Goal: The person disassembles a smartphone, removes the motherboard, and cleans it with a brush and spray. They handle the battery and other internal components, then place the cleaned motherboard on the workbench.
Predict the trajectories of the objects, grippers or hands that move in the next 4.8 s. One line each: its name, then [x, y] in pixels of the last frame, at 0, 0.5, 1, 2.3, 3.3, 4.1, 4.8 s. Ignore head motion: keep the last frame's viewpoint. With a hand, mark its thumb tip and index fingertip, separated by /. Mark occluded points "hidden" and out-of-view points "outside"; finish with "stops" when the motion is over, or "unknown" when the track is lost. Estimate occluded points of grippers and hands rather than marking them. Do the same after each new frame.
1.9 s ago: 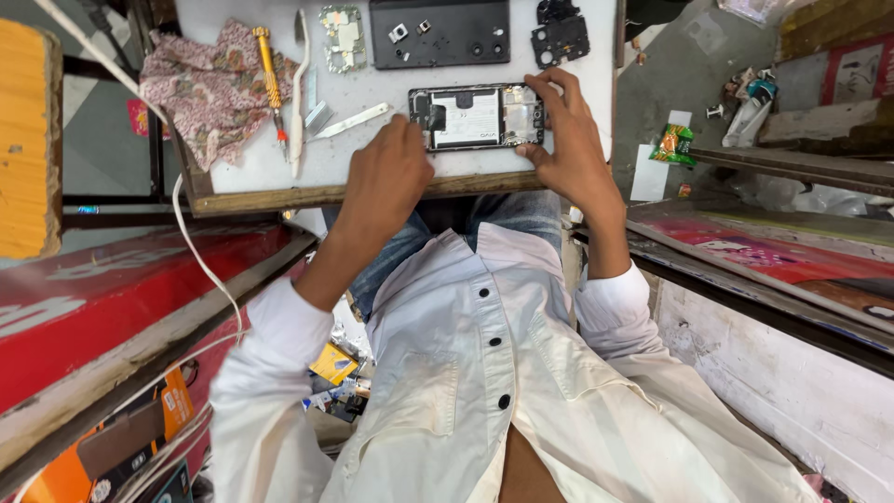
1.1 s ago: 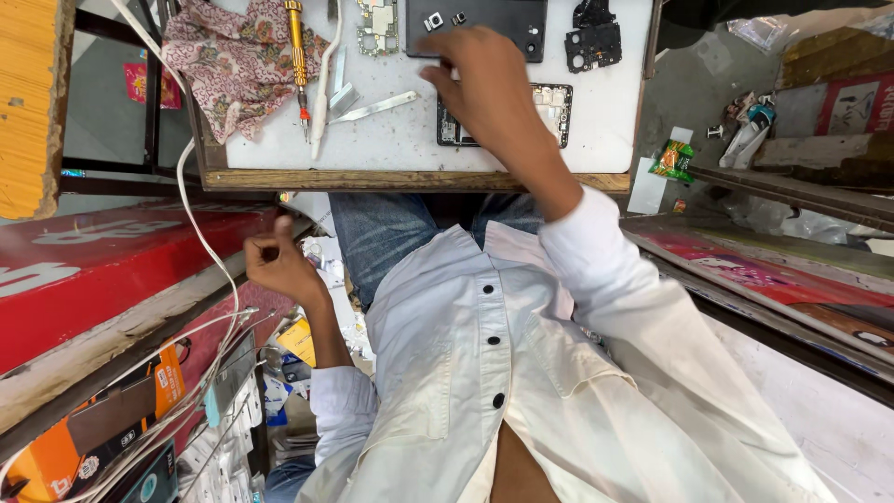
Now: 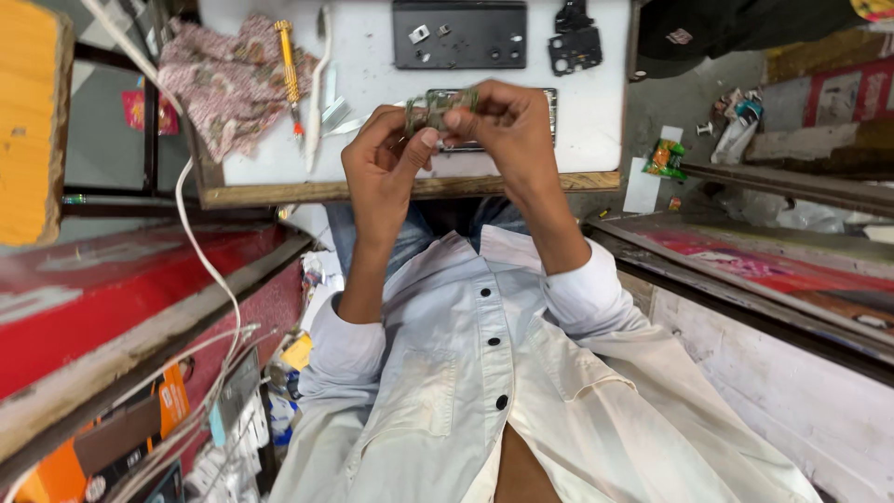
green phone motherboard: [439, 110] [522, 138] [511, 141] [499, 137] [509, 150] [548, 251] [552, 239]
left hand: [430, 130]/[431, 118] [444, 150]/[447, 167] [491, 166]/[488, 127] [483, 157]/[478, 153] [500, 179]/[481, 123] [537, 275]/[514, 201] [538, 272]/[520, 196]
right hand: [447, 112]/[449, 104] [517, 144]/[519, 146] [517, 151]/[531, 140] [507, 144]/[502, 145] [526, 138]/[499, 153] [577, 311]/[556, 207] [573, 289]/[575, 198]

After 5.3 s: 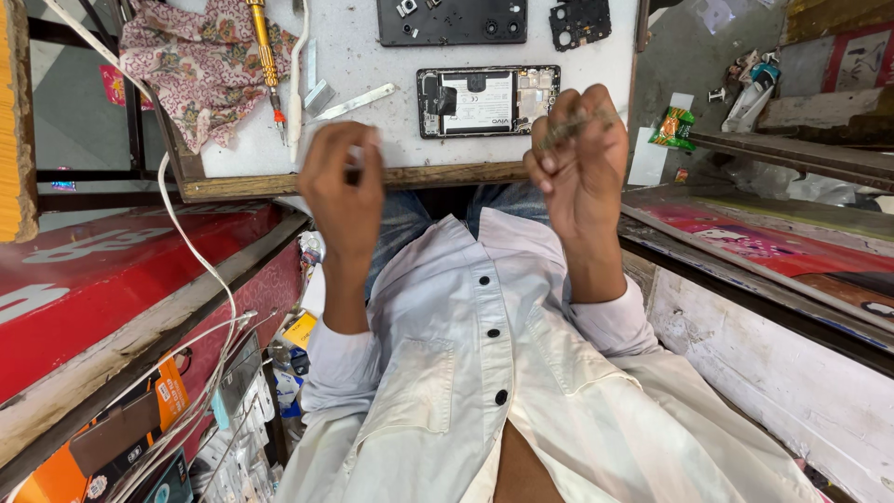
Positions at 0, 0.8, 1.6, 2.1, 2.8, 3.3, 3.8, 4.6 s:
green phone motherboard: [573, 127] [532, 104] [524, 103] [500, 111] [486, 103] [426, 142] [392, 122] [370, 130]
white toothbrush: [295, 77] [303, 68] [305, 63] [321, 58] [319, 73] stops
clear spray bottle: hidden hidden hidden hidden hidden hidden [580, 31] [428, 180]
left hand: [372, 133]/[370, 128] [302, 108]/[289, 79] [321, 110]/[322, 96] [336, 106]/[331, 90] [483, 149]/[460, 115] [429, 117]/[431, 121] [340, 112]/[383, 72] [327, 124]/[360, 82]
right hand: [603, 123]/[580, 120] [525, 116]/[536, 99] [523, 102]/[527, 89] [522, 102]/[517, 103] [502, 99]/[497, 93] unknown

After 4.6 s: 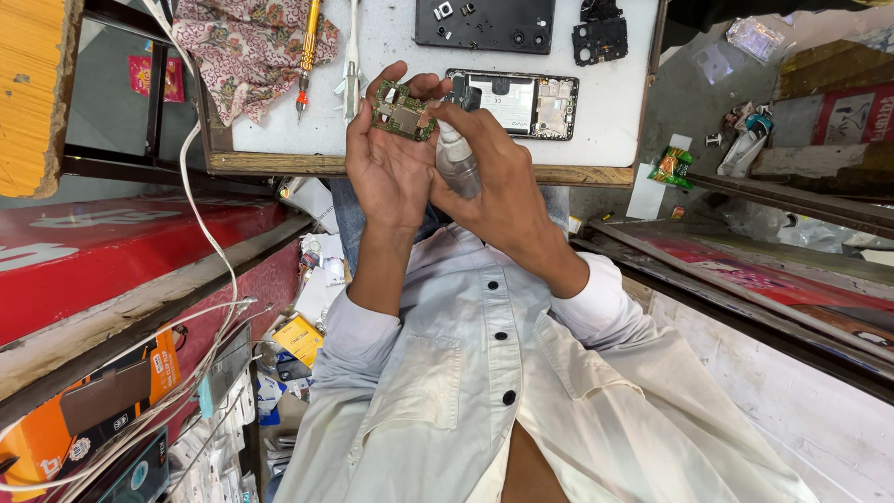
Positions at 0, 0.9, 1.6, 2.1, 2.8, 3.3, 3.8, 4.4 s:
green phone motherboard: [404, 112] [400, 110] [414, 107] [414, 102] [442, 105] [425, 103] [448, 129] [514, 136]
clear spray bottle: [458, 161] [435, 156] [463, 148] [462, 151] [477, 157] [610, 37] hidden hidden
left hand: [364, 101]/[400, 64] [368, 106]/[406, 70] [371, 98]/[412, 64] [372, 97]/[416, 59] [471, 129]/[425, 54] [417, 117]/[433, 68] [412, 110]/[469, 96] [375, 77]/[344, 60]
right hand: [433, 175]/[439, 104] [405, 175]/[409, 99] [443, 167]/[453, 94] [443, 171]/[445, 99] [457, 170]/[462, 99] [559, 50]/outside unknown

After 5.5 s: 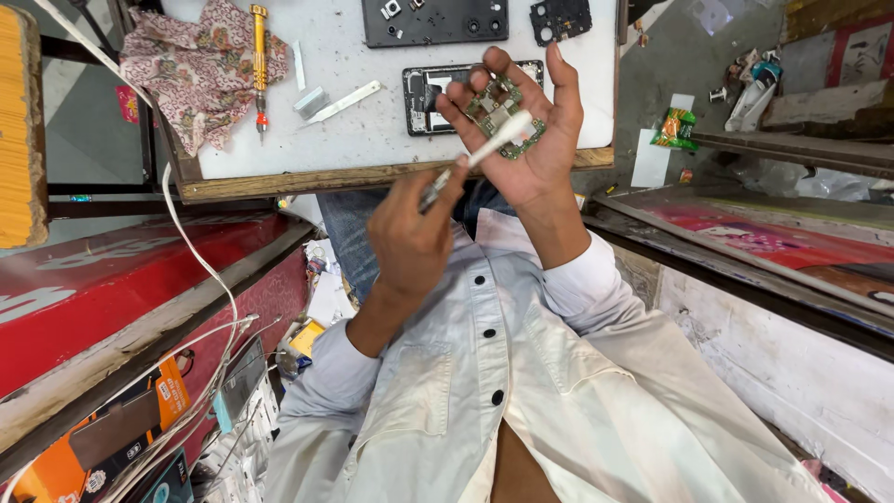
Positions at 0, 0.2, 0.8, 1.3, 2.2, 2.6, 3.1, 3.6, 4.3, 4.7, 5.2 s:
green phone motherboard: [501, 115] [511, 119] [500, 114] [496, 114] [510, 117] [515, 126] [514, 118] [507, 123] [506, 126] [501, 123] [499, 127]
white toothbrush: [472, 159] [448, 140] [471, 167] [473, 180] [465, 163] [438, 147] [417, 184] [482, 155] [211, 211] [464, 182] [480, 188]
left hand: [441, 194]/[459, 158] [436, 196]/[457, 154] [435, 196]/[455, 157] [431, 204]/[451, 165] [428, 202]/[454, 162] [432, 195]/[453, 158] [454, 177]/[442, 145] [488, 161]/[485, 141] [286, 201]/[250, 198] [415, 216]/[450, 172] [438, 213]/[461, 162]
right hand: [563, 46]/[495, 61] [568, 53]/[504, 77] [559, 56]/[506, 85] [554, 48]/[501, 84] [575, 45]/[515, 85] [572, 30]/[525, 82] [584, 25]/[529, 81] [577, 45]/[523, 96] [575, 50]/[526, 102] [571, 51]/[515, 100] [564, 40]/[506, 97]

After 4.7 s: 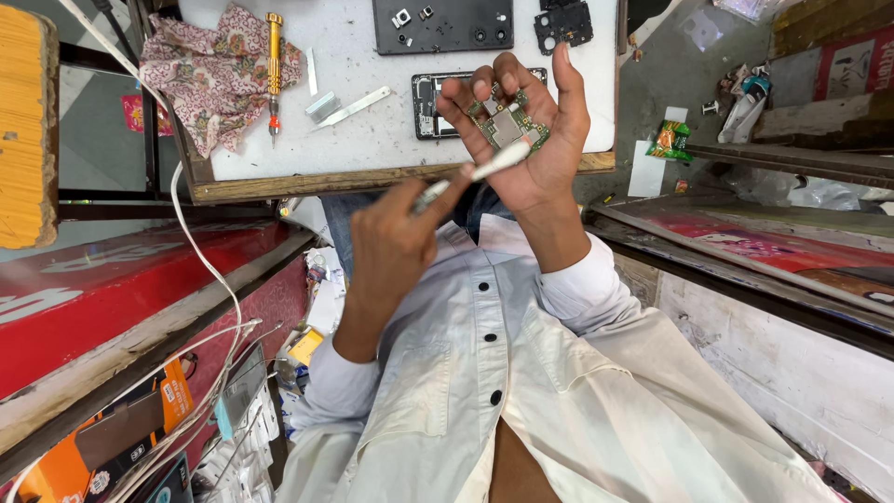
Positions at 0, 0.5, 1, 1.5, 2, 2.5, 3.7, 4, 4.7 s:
green phone motherboard: [506, 122] [504, 124] [507, 115] [505, 134] [506, 127] [509, 118] [508, 102] [504, 95] [511, 85]
white toothbrush: [471, 176] [485, 183] [484, 171] [471, 173] [447, 140] [465, 138] [484, 143] [495, 150] [511, 126]
left hand: [421, 213]/[456, 169] [444, 211]/[467, 160] [434, 205]/[466, 158] [433, 206]/[465, 167] [432, 195]/[455, 151] [438, 188]/[464, 145] [443, 183]/[471, 139] [449, 182]/[479, 132] [465, 187]/[502, 129]
right hand: [571, 53]/[519, 99] [565, 43]/[511, 96] [566, 35]/[510, 76] [558, 44]/[513, 101] [556, 37]/[509, 90] [564, 41]/[497, 84] [585, 29]/[488, 64] [585, 22]/[477, 40] [608, 8]/[498, 25]

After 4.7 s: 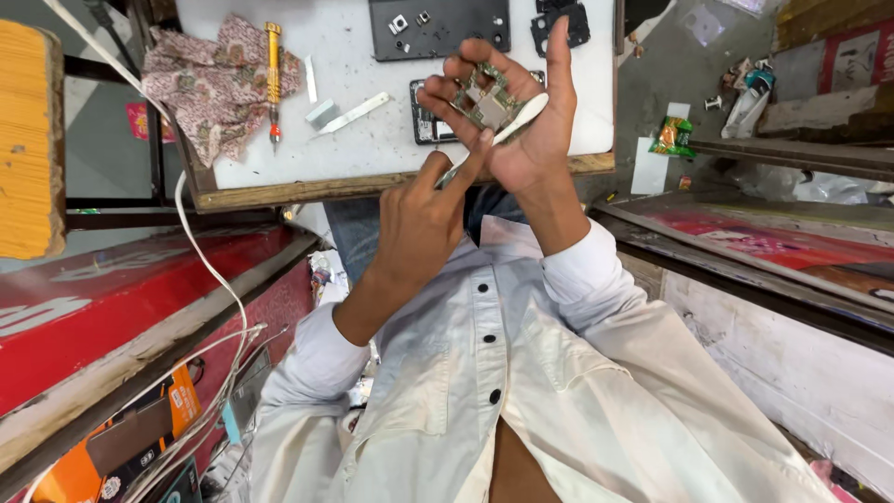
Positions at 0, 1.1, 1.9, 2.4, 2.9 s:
green phone motherboard: [489, 102] [493, 105] [498, 104] [490, 108] [451, 114]
white toothbrush: [492, 141] [474, 149] [439, 129] [417, 120] [301, 105]
left hand: [451, 201]/[483, 144] [445, 192]/[465, 143] [434, 196]/[440, 175] [393, 159]/[405, 129] [399, 142]/[395, 117]
right hand: [579, 24]/[472, 46] [568, 33]/[478, 45] [549, 38]/[492, 49] [541, 42]/[471, 39] [457, 78]/[425, 71]

